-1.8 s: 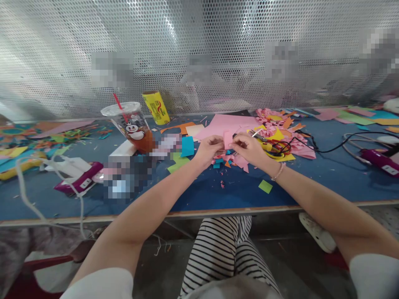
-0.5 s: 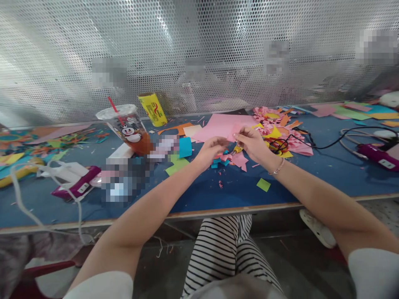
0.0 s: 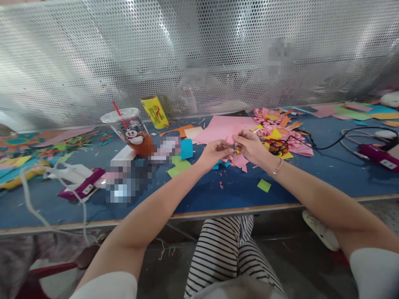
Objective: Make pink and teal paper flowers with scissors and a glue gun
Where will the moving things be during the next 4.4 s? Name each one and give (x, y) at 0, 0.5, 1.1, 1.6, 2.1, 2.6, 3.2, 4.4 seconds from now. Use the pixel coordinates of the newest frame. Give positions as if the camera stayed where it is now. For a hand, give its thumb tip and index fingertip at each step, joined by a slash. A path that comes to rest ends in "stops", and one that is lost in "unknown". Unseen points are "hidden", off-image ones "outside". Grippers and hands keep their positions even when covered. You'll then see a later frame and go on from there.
left hand: (235, 151)/(232, 148) (207, 138)/(207, 141) (201, 138)/(200, 140) (232, 151)/(231, 153) (197, 137)/(198, 139) (195, 136)/(194, 134) (232, 146)/(225, 148) (229, 146)/(221, 144)
right hand: (233, 137)/(239, 139) (239, 133)/(244, 134) (237, 134)/(244, 135) (231, 138)/(237, 140) (234, 136)/(239, 137) (232, 138)/(239, 139) (227, 144)/(234, 144) (230, 139)/(232, 138)

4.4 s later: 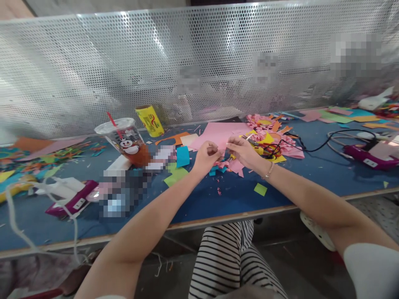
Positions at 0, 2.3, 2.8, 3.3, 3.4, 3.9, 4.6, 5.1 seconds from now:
small folded pink paper strip: (223, 147) (213, 136) (213, 137) (211, 138) (211, 138) (221, 146) (224, 148) (212, 138)
left hand: (225, 152)/(217, 150) (212, 147)/(209, 148) (213, 147)/(209, 149) unknown

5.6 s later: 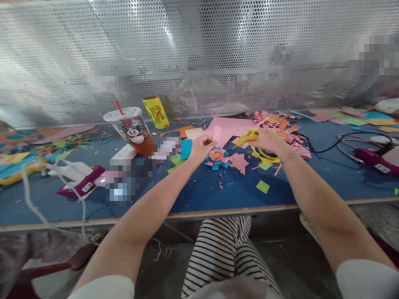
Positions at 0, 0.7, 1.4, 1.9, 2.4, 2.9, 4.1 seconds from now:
small folded pink paper strip: (217, 133) (223, 138) (220, 133) (214, 127) (210, 128) (212, 124) (241, 126)
yellow hot glue gun: (250, 136) (248, 120) (248, 123) (246, 140) (246, 140) (246, 140) hidden
left hand: (217, 142)/(214, 145) (223, 145)/(219, 149) (221, 141)/(218, 145) (216, 146)/(218, 135) (214, 143)/(214, 134) (220, 148)/(220, 131) (216, 156)/(216, 147)
right hand: (250, 143)/(252, 139) (247, 129)/(252, 122) (248, 132)/(252, 127) (248, 133)/(249, 131) unknown

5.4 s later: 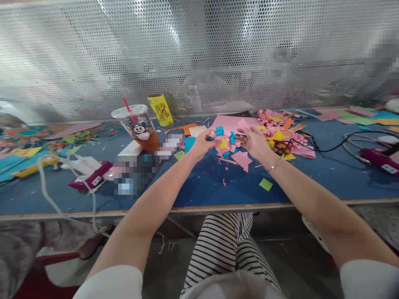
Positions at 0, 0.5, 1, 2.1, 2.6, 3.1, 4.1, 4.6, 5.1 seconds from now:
pink and teal paper flower: (223, 143) (222, 135) (220, 132) (222, 134) stops
left hand: (222, 143)/(217, 138) (220, 137)/(212, 135) (218, 134)/(212, 132) unknown
right hand: (243, 130)/(246, 129) (244, 130)/(251, 131) (233, 136)/(235, 135) (234, 142)/(235, 138) (239, 143)/(238, 137) (240, 142)/(238, 136) (235, 141)/(234, 135) (237, 141)/(236, 134) (237, 138)/(238, 135)

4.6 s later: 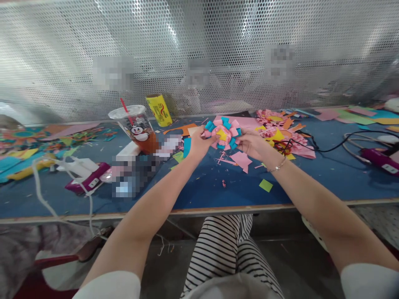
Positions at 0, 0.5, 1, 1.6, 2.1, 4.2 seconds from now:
yellow hot glue gun: hidden hidden hidden hidden (251, 140) (313, 128)
pink and teal paper flower: (222, 134) (223, 136) (219, 134) (211, 125) (192, 121) (216, 153)
left hand: (218, 137)/(212, 134) (219, 139)/(211, 137) (217, 136)/(213, 131) (209, 129)/(203, 126) (190, 121)/(184, 125) (211, 149)/(209, 141)
right hand: (236, 141)/(236, 135) (237, 139)/(237, 136) (235, 140)/(235, 132) (238, 139)/(240, 131) (255, 141)/(251, 135) unknown

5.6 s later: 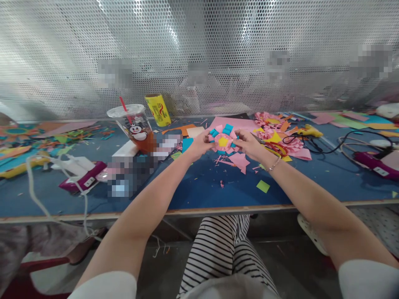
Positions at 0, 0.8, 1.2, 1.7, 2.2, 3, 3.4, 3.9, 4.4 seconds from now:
pink and teal paper flower: (223, 140) (224, 139) (224, 139) (225, 139) (227, 137) (230, 141) (231, 138) (232, 132) (226, 131)
left hand: (221, 145)/(219, 135) (222, 143)/(219, 133) (221, 142)/(219, 132) (221, 146)/(220, 134) (217, 135)/(218, 134) (210, 133)/(206, 131) (211, 137)/(208, 134) (212, 133)/(208, 135) (222, 139)/(218, 137)
right hand: (230, 141)/(232, 137) (231, 141)/(232, 135) (230, 142)/(233, 136) (232, 144)/(233, 137) (234, 141)/(235, 134) (238, 141)/(236, 130) (239, 138)/(237, 126) (241, 137)/(247, 133) (234, 139)/(240, 138)

